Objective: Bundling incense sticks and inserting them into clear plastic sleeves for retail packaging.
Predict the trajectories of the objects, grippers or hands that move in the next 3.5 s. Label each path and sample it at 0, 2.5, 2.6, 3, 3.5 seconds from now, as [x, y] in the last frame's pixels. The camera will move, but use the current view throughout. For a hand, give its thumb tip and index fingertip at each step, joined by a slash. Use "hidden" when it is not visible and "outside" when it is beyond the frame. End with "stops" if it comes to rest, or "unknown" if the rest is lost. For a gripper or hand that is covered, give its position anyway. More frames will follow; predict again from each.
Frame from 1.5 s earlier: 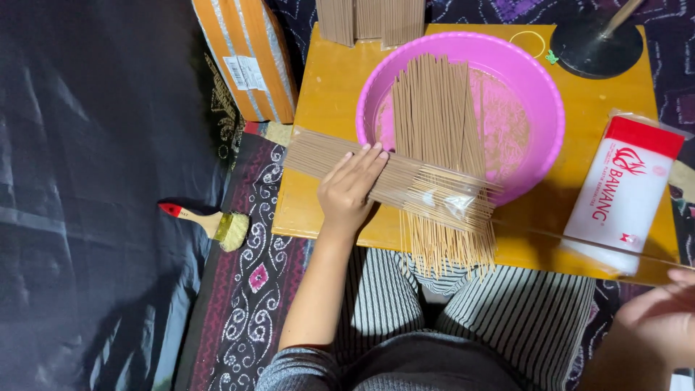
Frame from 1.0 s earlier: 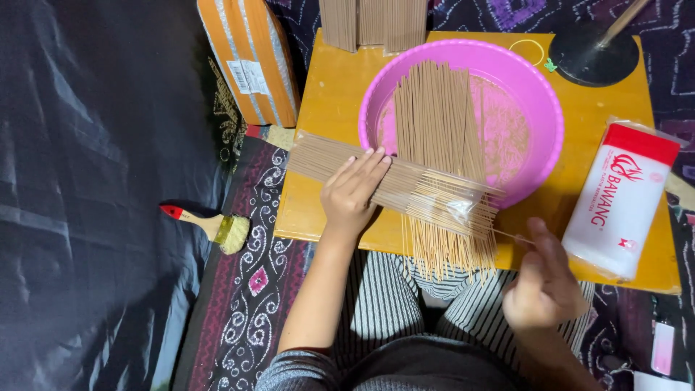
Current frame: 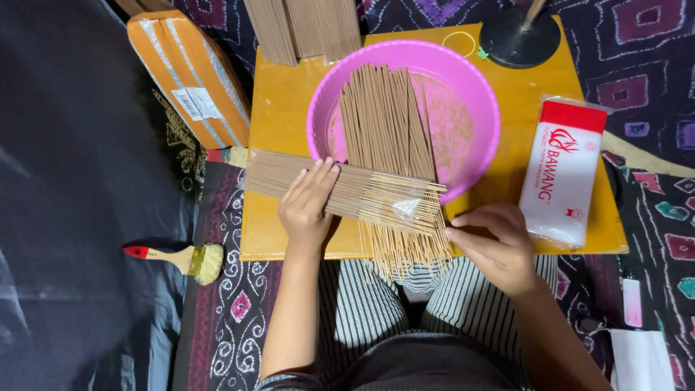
single incense stick: hidden hidden [556, 226] [486, 227] hidden

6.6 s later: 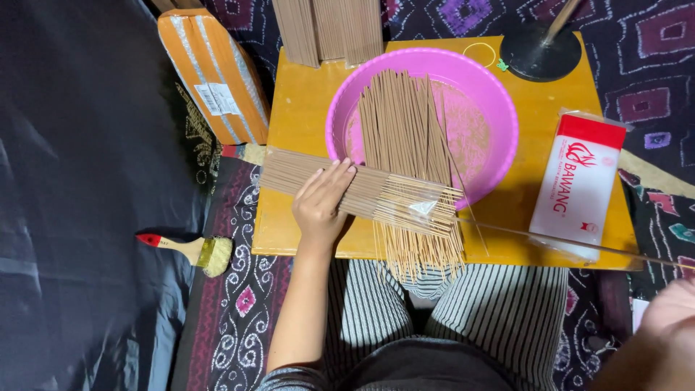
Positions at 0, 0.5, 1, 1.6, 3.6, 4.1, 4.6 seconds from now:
single incense stick: [581, 243] [560, 241] [411, 213] hidden hidden hidden hidden
single incense stick: [459, 180] [459, 180] [459, 180] [453, 177] [577, 241] [537, 234] [436, 204]
right hand: outside [634, 252]/[682, 261] [482, 231]/[490, 231] [477, 232]/[482, 232] outside/[691, 283] [651, 259]/[620, 255] [523, 225]/[544, 239]

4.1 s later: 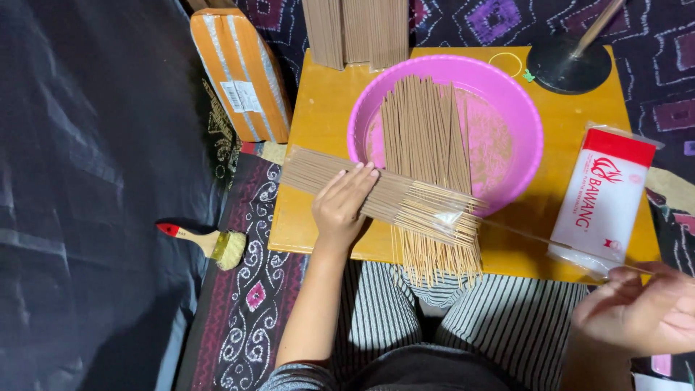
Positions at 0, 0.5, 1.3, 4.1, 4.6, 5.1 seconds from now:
single incense stick: [559, 245] [457, 210] hidden hidden hidden hidden
single incense stick: hidden hidden hidden hidden [598, 252] [486, 226]
right hand: [682, 278]/[648, 272] [549, 235]/[569, 250] [520, 238]/[527, 226] unknown

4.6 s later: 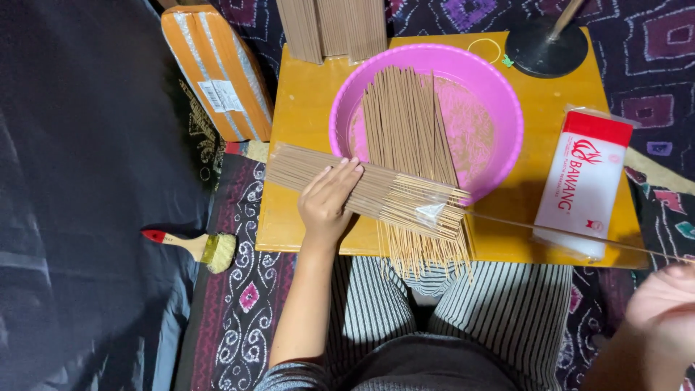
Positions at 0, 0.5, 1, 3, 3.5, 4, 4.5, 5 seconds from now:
single incense stick: [581, 236] [468, 217] hidden hidden hidden hidden hidden hidden
right hand: [687, 275]/[683, 295] [556, 249]/[551, 240] [471, 224]/[465, 217] unknown

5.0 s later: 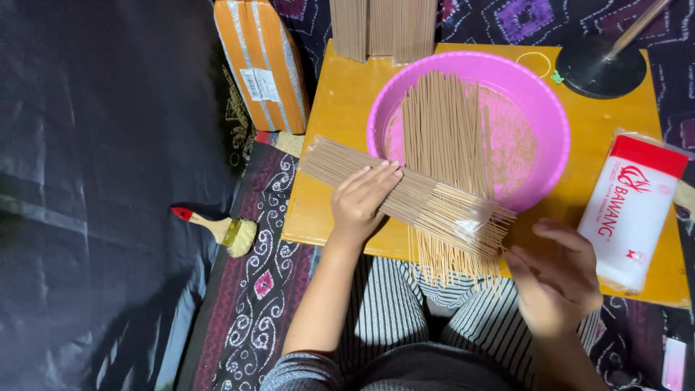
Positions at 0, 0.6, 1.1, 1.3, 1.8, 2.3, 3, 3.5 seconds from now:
clear plastic sleeve of incense sticks: [401, 195] [391, 184] stops
left hand: [383, 186]/[400, 172] [370, 176]/[382, 162] [375, 179]/[388, 165] [374, 177]/[389, 165] [371, 180]/[388, 164] stops
right hand: [511, 250]/[525, 248] [441, 315]/[450, 273] [454, 257]/[432, 251] [468, 257]/[442, 250] [500, 259]/[473, 246] [513, 257]/[500, 234] [477, 261]/[484, 234] [490, 239]/[496, 208]

